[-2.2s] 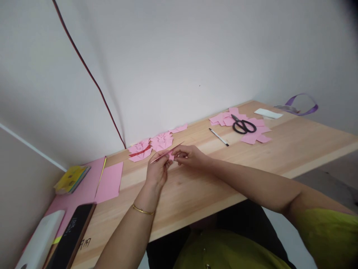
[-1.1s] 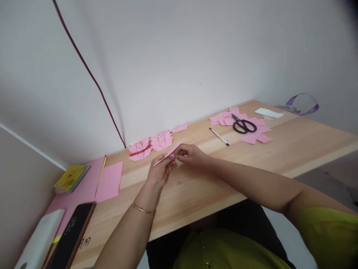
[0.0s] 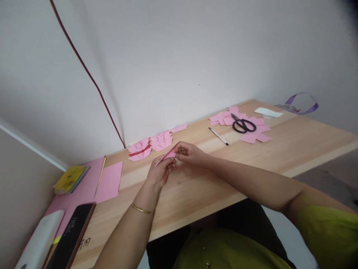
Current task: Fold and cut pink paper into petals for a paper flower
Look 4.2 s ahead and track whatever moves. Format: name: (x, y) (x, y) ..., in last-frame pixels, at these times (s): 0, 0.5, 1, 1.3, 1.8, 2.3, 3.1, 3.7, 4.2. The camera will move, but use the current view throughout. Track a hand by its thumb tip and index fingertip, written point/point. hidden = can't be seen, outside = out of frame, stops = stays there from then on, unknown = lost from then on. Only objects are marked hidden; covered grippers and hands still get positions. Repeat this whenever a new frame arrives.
left hand: (175, 158)/(174, 157) (177, 160)/(176, 159) (177, 163)/(177, 160) (174, 159)/(174, 160) (174, 161)/(174, 161) (169, 153)/(170, 151) (172, 155)/(171, 154) stops

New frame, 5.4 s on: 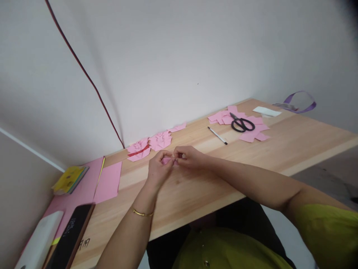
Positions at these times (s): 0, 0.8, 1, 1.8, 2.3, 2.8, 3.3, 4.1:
left hand: (174, 160)/(172, 156) (165, 151)/(172, 156) (177, 158)/(177, 160) (179, 161)/(178, 162) (180, 162)/(180, 161) (173, 155)/(172, 160) (169, 153)/(170, 156) (174, 157)/(173, 159)
right hand: (177, 160)/(179, 161) (176, 155)/(178, 155) (177, 155)/(179, 154) (178, 156)/(179, 156) (177, 155)/(179, 155) (178, 153)/(180, 154) (179, 153)/(181, 154) (177, 159)/(178, 160)

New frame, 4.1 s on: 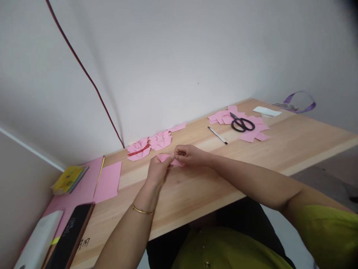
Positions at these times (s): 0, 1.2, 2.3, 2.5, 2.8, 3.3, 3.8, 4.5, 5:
folded pink paper strip: (171, 160) (179, 165) (181, 164) (180, 165) (182, 163) (180, 164) (178, 163) stops
left hand: (174, 157)/(174, 159) (179, 165)/(180, 167) (175, 166)/(180, 165) (175, 166)/(181, 165) (172, 169)/(183, 169) (168, 172)/(178, 174) (169, 172)/(179, 174) (173, 173)/(177, 176) (168, 173)/(174, 177)
right hand: (177, 158)/(178, 159) (182, 164)/(183, 165) (188, 163)/(183, 162) (188, 164)/(181, 164) (188, 164)/(181, 164) (189, 164)/(181, 164) (187, 169)/(182, 171) (183, 162)/(184, 161) (184, 165)/(183, 162)

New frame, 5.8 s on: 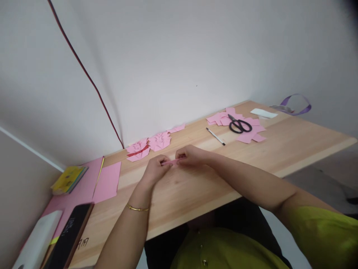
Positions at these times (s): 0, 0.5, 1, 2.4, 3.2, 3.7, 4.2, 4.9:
folded pink paper strip: (173, 161) (168, 154) (171, 155) (168, 152) (168, 150) (168, 152) stops
left hand: (171, 164)/(168, 165) (171, 156)/(169, 159) (170, 156)/(170, 156) (170, 156)/(168, 154) (167, 154)/(166, 154) (165, 155)/(166, 155) (169, 158)/(167, 156) (171, 157)/(170, 153)
right hand: (180, 162)/(180, 162) (173, 157)/(175, 157) (174, 153)/(175, 155) (176, 156)/(174, 151) (176, 154)/(174, 150) (175, 156)/(173, 153) stops

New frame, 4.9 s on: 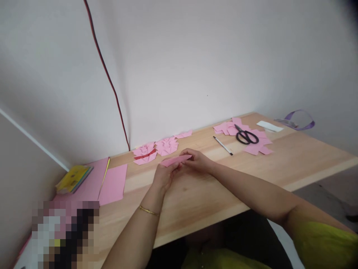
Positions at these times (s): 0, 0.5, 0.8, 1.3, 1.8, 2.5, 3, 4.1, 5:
folded pink paper strip: (176, 160) (172, 153) (172, 152) (172, 151) (171, 154) (169, 156) stops
left hand: (180, 163)/(178, 159) (172, 154)/(169, 155) (172, 155)/(171, 155) (167, 152)/(171, 154) (173, 155)/(172, 155) stops
right hand: (182, 162)/(180, 158) (182, 144)/(179, 152) (174, 156)/(174, 156) (178, 151)/(175, 150) (177, 152)/(176, 147) (177, 155)/(176, 154) (176, 157)/(175, 158) (177, 154)/(177, 153) (176, 157)/(177, 160)

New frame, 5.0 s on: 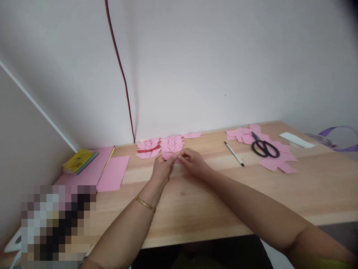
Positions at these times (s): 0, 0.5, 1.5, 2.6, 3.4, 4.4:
folded pink paper strip: (171, 155) (171, 156) (174, 155) (179, 154) (180, 157) (180, 157)
left hand: (177, 155)/(176, 155) (177, 155)/(176, 153) (180, 157)/(177, 163) (186, 162)/(183, 167) (179, 156)/(176, 162) (177, 156)/(174, 159)
right hand: (180, 157)/(179, 160) (180, 157)/(180, 161) (181, 155)/(184, 160) (182, 153)/(185, 158) (182, 153)/(185, 158) (184, 150)/(184, 156)

